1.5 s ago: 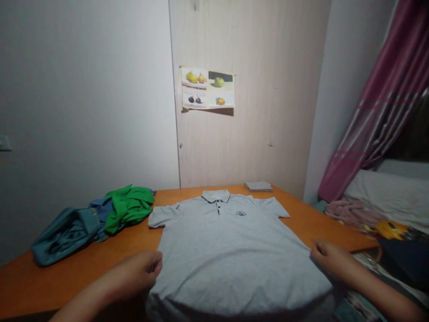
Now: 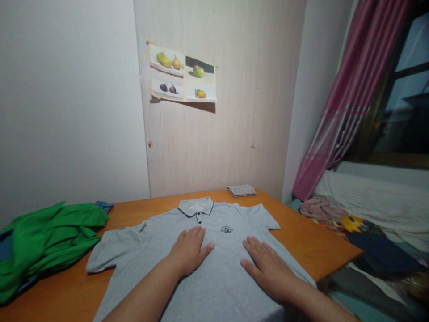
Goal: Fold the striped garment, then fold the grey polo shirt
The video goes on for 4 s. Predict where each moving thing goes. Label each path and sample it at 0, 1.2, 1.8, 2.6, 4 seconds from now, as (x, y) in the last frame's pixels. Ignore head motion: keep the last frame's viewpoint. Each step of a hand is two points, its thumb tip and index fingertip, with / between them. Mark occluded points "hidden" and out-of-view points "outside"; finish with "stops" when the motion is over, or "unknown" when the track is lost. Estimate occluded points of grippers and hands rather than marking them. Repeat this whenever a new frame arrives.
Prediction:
grey polo shirt: (213, 273) (207, 266) (207, 273) (208, 275) (208, 278)
right hand: (242, 263)/(243, 244) (208, 220)/(203, 218) (202, 222)/(198, 218) stops

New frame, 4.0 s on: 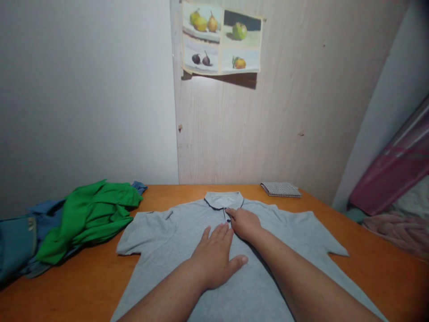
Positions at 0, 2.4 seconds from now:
grey polo shirt: (233, 283) (226, 248)
right hand: (232, 218)/(226, 211) (222, 215)/(222, 211)

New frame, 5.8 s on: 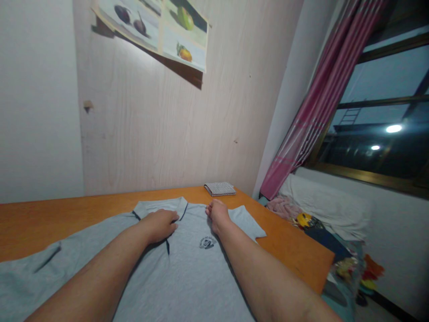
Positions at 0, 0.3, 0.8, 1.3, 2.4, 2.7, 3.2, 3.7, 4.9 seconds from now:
grey polo shirt: (180, 283) (181, 283) (180, 284) (183, 285) (181, 282) (181, 281) (180, 280) (175, 280) (168, 300)
left hand: (177, 228)/(180, 225) (177, 227)/(178, 228) (176, 227)/(179, 224) (176, 226)/(177, 226) (177, 227)/(179, 225) (176, 228)/(178, 226) (176, 228)/(179, 224) (174, 228)/(180, 219) outside

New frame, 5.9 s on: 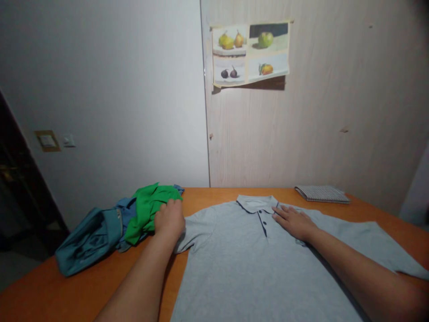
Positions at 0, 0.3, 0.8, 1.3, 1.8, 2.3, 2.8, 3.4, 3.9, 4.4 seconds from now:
grey polo shirt: (269, 270) (269, 270) (269, 270) (269, 270) (267, 265) (269, 262) (269, 263) (262, 260) hidden hidden
left hand: (178, 211)/(180, 209) (212, 225)/(212, 219) (209, 224)/(204, 220) (220, 239)/(216, 222) stops
right hand: (274, 216)/(273, 207) (274, 216)/(273, 207) (273, 215)/(273, 207) (275, 216)/(276, 207) (255, 191)/(254, 195) (244, 201)/(239, 197) (244, 198)/(241, 197) (240, 202)/(239, 196) unknown

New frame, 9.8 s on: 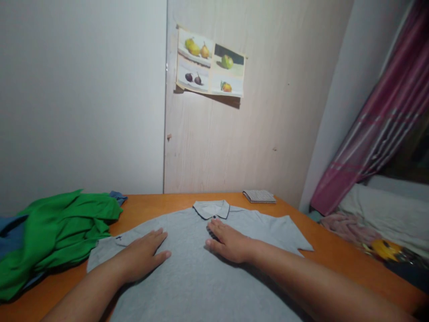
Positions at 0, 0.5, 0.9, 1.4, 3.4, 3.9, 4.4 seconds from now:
grey polo shirt: (216, 276) (216, 276) (216, 276) (216, 276) (208, 278) (211, 284) (212, 283)
left hand: (170, 254)/(166, 235) (172, 251)/(168, 235) (179, 275)/(173, 259) outside/(176, 290) (124, 236)/(119, 238) (140, 219)/(140, 223) (182, 231)/(180, 237)
right hand: (207, 244)/(209, 224) (250, 290)/(243, 255) (249, 288)/(244, 256) (275, 304)/(261, 267) (247, 269)/(247, 247) stops

